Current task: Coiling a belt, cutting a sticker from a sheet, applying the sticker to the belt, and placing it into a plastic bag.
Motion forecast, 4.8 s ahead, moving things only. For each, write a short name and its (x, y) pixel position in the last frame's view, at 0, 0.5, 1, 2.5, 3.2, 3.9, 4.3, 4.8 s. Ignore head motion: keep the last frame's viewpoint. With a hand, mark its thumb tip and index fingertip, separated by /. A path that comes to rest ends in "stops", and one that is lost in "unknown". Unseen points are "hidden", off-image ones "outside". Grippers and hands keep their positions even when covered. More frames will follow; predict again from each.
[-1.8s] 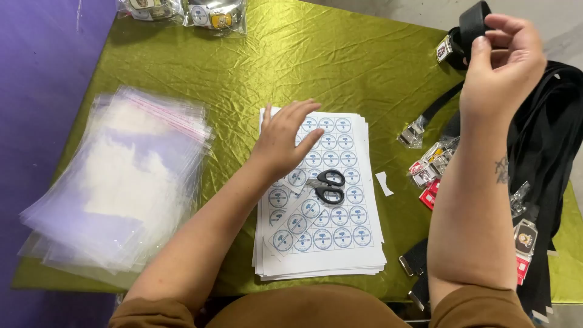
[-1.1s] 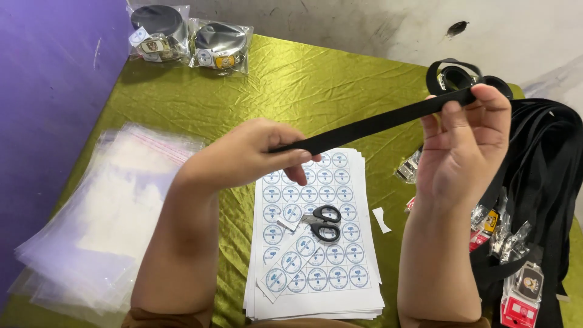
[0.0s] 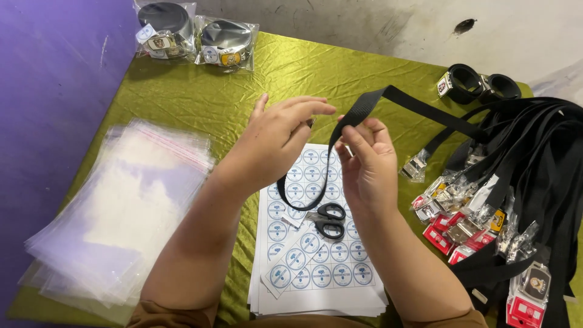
black belt with metal buckle: (357, 111) (372, 110) (372, 105) (361, 133) (397, 120) (369, 173) (369, 172) (374, 173)
left hand: (307, 122)/(334, 112) (299, 152)/(297, 150) (273, 139)/(272, 129) (282, 76)/(286, 65) (296, 111)/(295, 97) (305, 160)/(299, 173) (306, 161)/(299, 173) (302, 157)/(300, 164)
right hand: (347, 130)/(368, 122) (365, 115)/(364, 110) (438, 97)/(429, 83) (378, 147)/(381, 168) (430, 131)/(424, 133) (361, 178)/(353, 181) (361, 176)/(353, 178) (362, 181)/(350, 155)

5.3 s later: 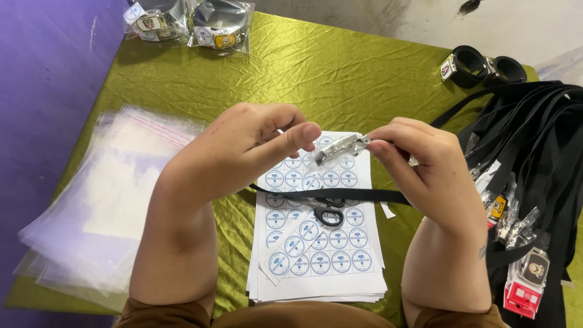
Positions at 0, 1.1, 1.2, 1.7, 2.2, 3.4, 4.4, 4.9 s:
black belt with metal buckle: (360, 146) (360, 163) (364, 168) (363, 173) (351, 175) (339, 138) (337, 171) (342, 151)
left hand: (313, 134)/(313, 152) (313, 141)/(296, 161) (313, 141)/(304, 158) (291, 129)/(278, 153) (340, 180)/(342, 157) (269, 147)/(262, 140) (327, 172)/(315, 174) (284, 147)/(276, 155)
right hand: (372, 142)/(368, 148) (371, 151)/(391, 184) (377, 155)/(383, 195) (378, 174)/(354, 193) (360, 177)/(348, 197) (404, 140)/(403, 151) (347, 173)/(351, 178) (407, 143)/(407, 152)

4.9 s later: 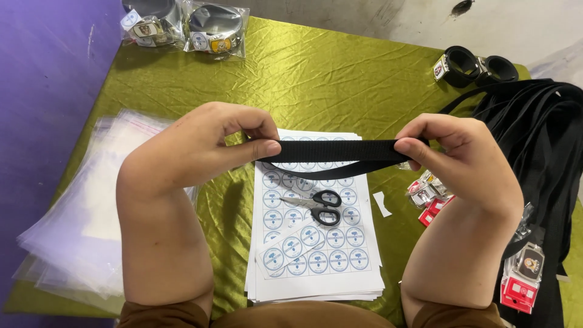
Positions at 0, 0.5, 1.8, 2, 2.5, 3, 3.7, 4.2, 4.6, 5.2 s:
black belt with metal buckle: (335, 150) (335, 147) (315, 139) (312, 135) (337, 163) (302, 133) (244, 173) (242, 178) (237, 178) (244, 181)
left hand: (278, 147)/(271, 156) (278, 147)/(273, 155) (237, 130)/(238, 138) (236, 126)/(237, 134) (335, 160)/(322, 160) (238, 123)/(234, 125) (314, 185)/(312, 180) (302, 180)/(302, 177) (292, 170)/(299, 166) (299, 181)/(312, 175)
right hand: (399, 141)/(400, 151) (400, 134)/(400, 146) (391, 133)/(393, 143) (394, 130)/(396, 141) (346, 156)/(347, 161) (383, 141)/(382, 146) (363, 148)/(356, 147) (332, 113)/(333, 102) (315, 106)/(313, 106) (313, 133)/(315, 120)

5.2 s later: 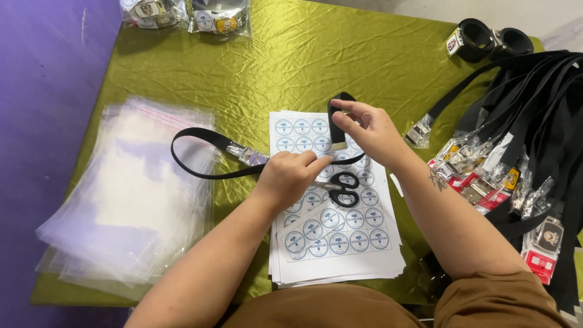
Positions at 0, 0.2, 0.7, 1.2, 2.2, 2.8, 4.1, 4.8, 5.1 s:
black belt with metal buckle: (260, 167) (264, 169) (317, 157) (307, 152) (316, 165) (325, 161) (316, 158) (317, 155) (332, 150)
left hand: (315, 164)/(328, 158) (315, 165)/(329, 158) (311, 159)/(322, 143) (297, 152)/(294, 148) (240, 150)/(242, 141) (248, 128)/(245, 119) (245, 127)/(248, 105) stops
right hand: (332, 114)/(331, 100) (346, 119)/(339, 101) (346, 152)/(343, 158) (358, 140)/(353, 143) (349, 143)/(343, 141) (346, 143)/(336, 137) (343, 148)/(358, 153) (344, 150)/(341, 152) (358, 146)/(363, 147)

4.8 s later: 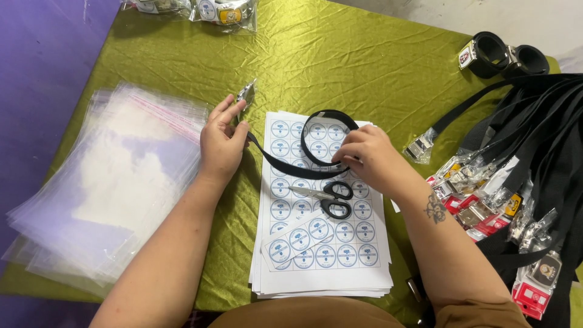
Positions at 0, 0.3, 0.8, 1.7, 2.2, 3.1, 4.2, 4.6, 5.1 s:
black belt with metal buckle: (312, 162) (329, 158) (315, 159) (313, 153) (317, 149) (321, 150) (316, 143) stops
left hand: (241, 125)/(241, 103) (240, 128)/(242, 106) (249, 131)/(247, 106) (245, 130)/(237, 100) (256, 135)/(249, 108) (264, 138)/(264, 107) (291, 150)/(289, 147) (281, 145)/(277, 147) (261, 133)/(259, 135)
right hand: (341, 159)/(338, 160) (356, 156)/(361, 157) (348, 152)/(350, 144) (348, 165)/(343, 165) (321, 163)/(321, 148) (351, 157)/(348, 159) (305, 174)/(300, 159) (312, 174)/(308, 168) (329, 165)/(313, 148)

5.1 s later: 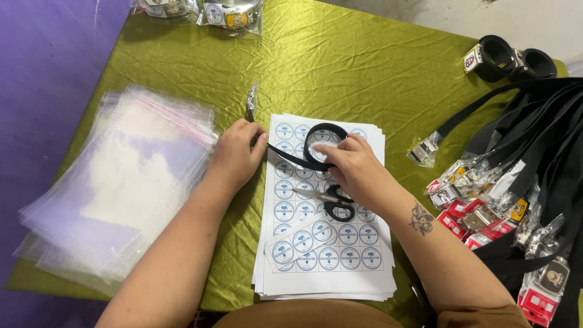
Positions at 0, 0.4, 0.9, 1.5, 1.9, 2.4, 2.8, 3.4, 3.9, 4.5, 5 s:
black belt with metal buckle: (319, 149) (314, 153) (320, 155) (325, 149) (335, 145) (327, 139) (328, 136) (330, 136) (332, 127) (353, 134) (328, 154)
clear plastic bag: hidden hidden hidden hidden hidden (171, 133) (236, 112) (232, 107) stops
left hand: (265, 135)/(263, 136) (293, 156)/(292, 152) (291, 155)/(292, 130) (296, 166)/(309, 142) (262, 128)/(258, 115) (174, 119)/(147, 103) (291, 149)/(296, 112) (282, 150)/(286, 137) (266, 152)/(277, 142) (283, 149)/(296, 141) (287, 148)/(301, 131)
right hand: (332, 167)/(317, 150) (342, 155)/(339, 165) (342, 154)/(340, 151) (325, 167)/(324, 151) (337, 171)/(328, 155) (338, 166)/(330, 151) (337, 163)/(336, 147) (336, 156)/(343, 148) (344, 137)/(343, 126) (357, 149)/(363, 140) (340, 165)/(342, 159)

